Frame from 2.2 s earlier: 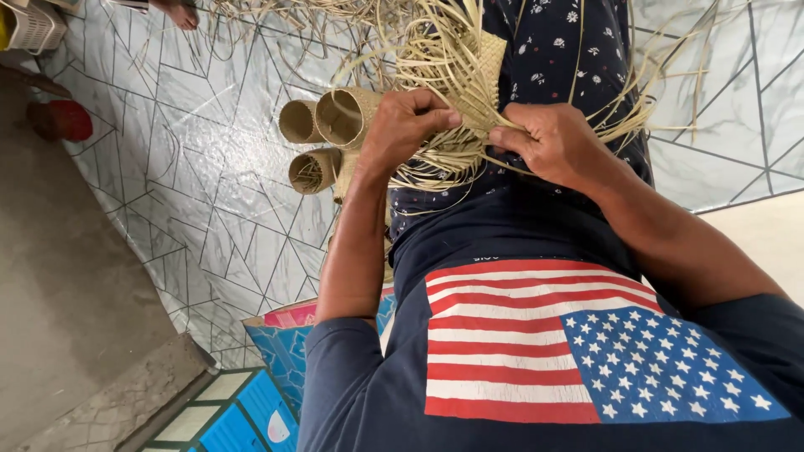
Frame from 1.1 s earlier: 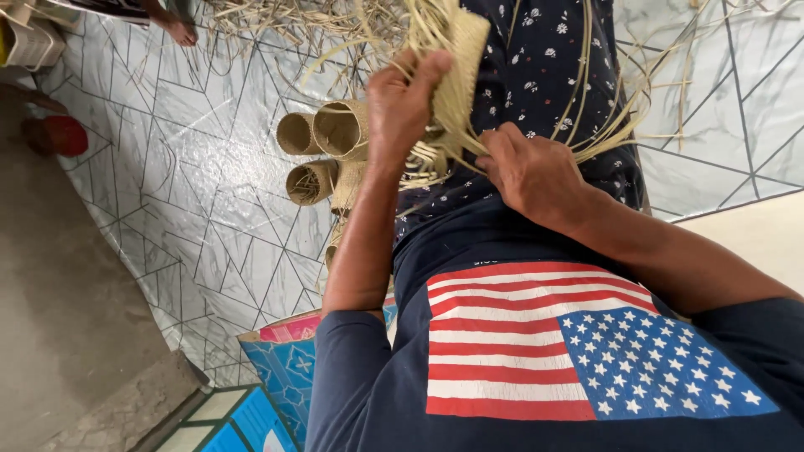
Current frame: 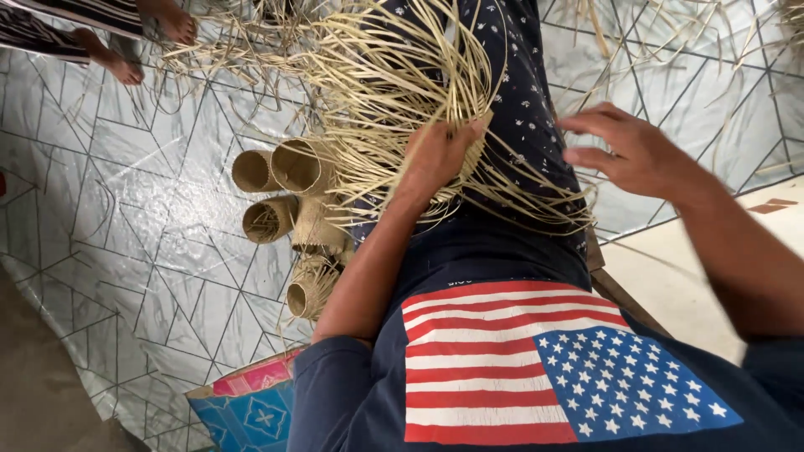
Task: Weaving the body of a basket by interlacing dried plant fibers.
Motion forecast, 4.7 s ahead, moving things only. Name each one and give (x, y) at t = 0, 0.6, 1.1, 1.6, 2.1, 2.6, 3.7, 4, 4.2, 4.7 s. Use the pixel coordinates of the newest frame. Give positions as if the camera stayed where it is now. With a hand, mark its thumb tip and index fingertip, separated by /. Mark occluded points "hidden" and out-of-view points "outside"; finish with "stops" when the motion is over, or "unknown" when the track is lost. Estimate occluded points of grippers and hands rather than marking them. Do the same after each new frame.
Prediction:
partly woven basket with loose fiber strips: (455, 128) (458, 124) (457, 127) (453, 128) (446, 133) (453, 125) (471, 127) (479, 124) (480, 126) (468, 122)
left hand: (475, 126)/(464, 150) (487, 131)/(463, 139) (471, 129)/(467, 135) (451, 101)/(445, 109) outside/(307, 20) (471, 124)/(446, 144) (480, 115)/(470, 117) (494, 112)/(472, 131) (489, 111)/(470, 133) (484, 203)/(460, 211)
right hand: (571, 160)/(562, 128) (486, 116)/(482, 107) (475, 125)/(479, 123) (482, 136)/(481, 119) (475, 131)/(470, 119) (478, 112)/(471, 108) (488, 110)/(496, 118) (364, 271)/(375, 263) (330, 363)/(309, 334) (510, 114)/(509, 112)

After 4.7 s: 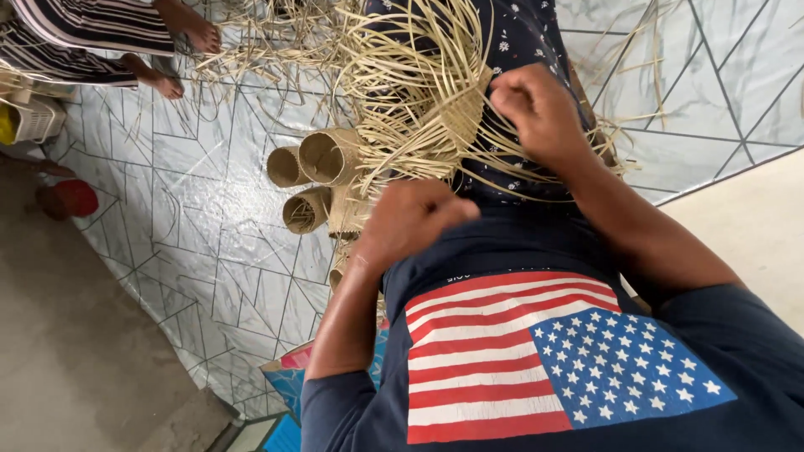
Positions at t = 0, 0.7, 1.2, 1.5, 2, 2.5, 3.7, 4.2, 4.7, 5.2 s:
partly woven basket with loose fiber strips: (455, 110) (447, 120) (431, 123) (432, 123) (430, 121) (420, 128) (416, 114) (416, 106) (430, 115) (418, 106)
left hand: (470, 202)/(451, 209) (440, 130)/(424, 129) (410, 139)/(390, 135) (407, 146)/(393, 140) (408, 145)/(405, 146) (406, 143)/(407, 147) (404, 126)/(405, 132) (404, 114)/(396, 133) (410, 128)/(409, 133) (406, 116)/(404, 130)
right hand: (500, 96)/(499, 93) (479, 99)/(487, 81) (444, 100)/(448, 89) (451, 99)/(453, 86) (452, 97)/(458, 73) (418, 125)/(413, 126) (402, 145)/(415, 147) (403, 162)/(414, 157) unknown

